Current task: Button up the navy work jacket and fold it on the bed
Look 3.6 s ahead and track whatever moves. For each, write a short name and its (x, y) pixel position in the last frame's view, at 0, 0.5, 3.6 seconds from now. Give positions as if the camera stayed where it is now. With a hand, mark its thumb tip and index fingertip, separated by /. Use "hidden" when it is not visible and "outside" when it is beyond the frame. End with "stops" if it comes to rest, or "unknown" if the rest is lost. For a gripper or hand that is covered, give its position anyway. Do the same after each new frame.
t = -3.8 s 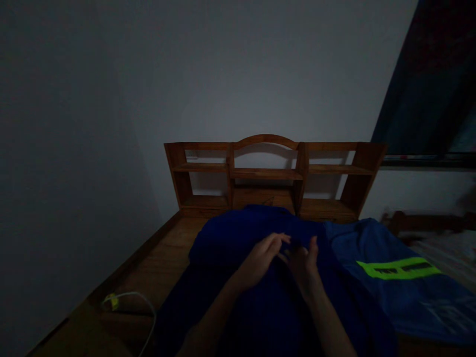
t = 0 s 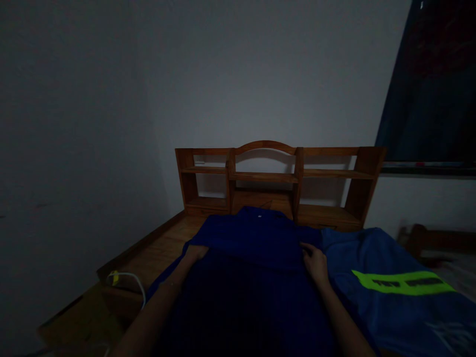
navy work jacket: (253, 283) (250, 281) (237, 296)
left hand: (211, 244)/(212, 237) (211, 246)/(213, 237) (207, 236)/(207, 227)
right hand: (306, 251)/(300, 243) (305, 250)/(301, 242) (257, 272)/(254, 252)

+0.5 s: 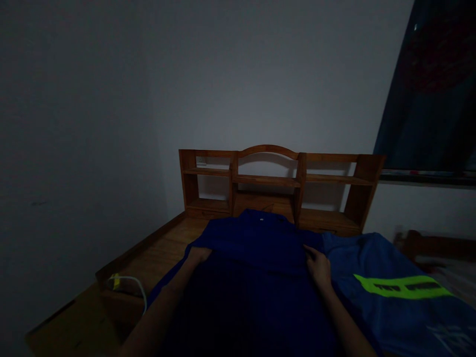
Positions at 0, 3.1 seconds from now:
navy work jacket: (254, 285) (247, 299)
left hand: (215, 248)/(216, 240) (212, 238)/(212, 230)
right hand: (309, 254)/(305, 246) (273, 275)/(268, 254)

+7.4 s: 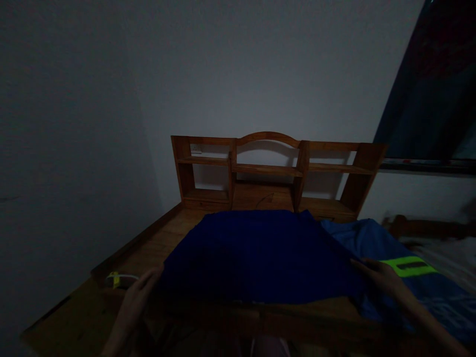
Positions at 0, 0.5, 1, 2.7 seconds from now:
navy work jacket: (257, 258) (256, 264) (262, 265) (265, 275)
left hand: (165, 272)/(166, 269) (161, 297)/(160, 292) (194, 247)/(195, 235) (247, 233)/(240, 233)

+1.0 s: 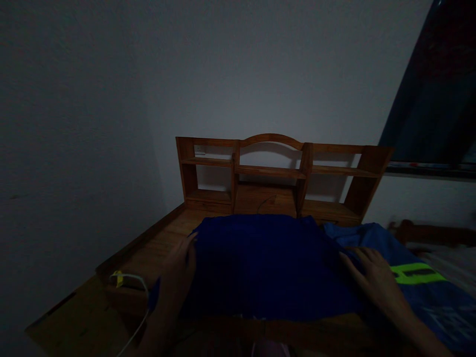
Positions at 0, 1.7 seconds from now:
navy work jacket: (264, 268) (267, 277)
left hand: (196, 247)/(198, 235) (249, 234)/(242, 234)
right hand: (344, 264)/(346, 252) (290, 342)/(275, 324)

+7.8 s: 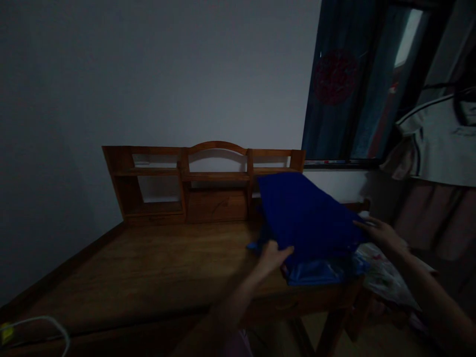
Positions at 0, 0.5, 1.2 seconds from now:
navy work jacket: (309, 218) (301, 240) (281, 234)
left hand: (293, 247)/(290, 249) (247, 228)/(239, 244) unknown

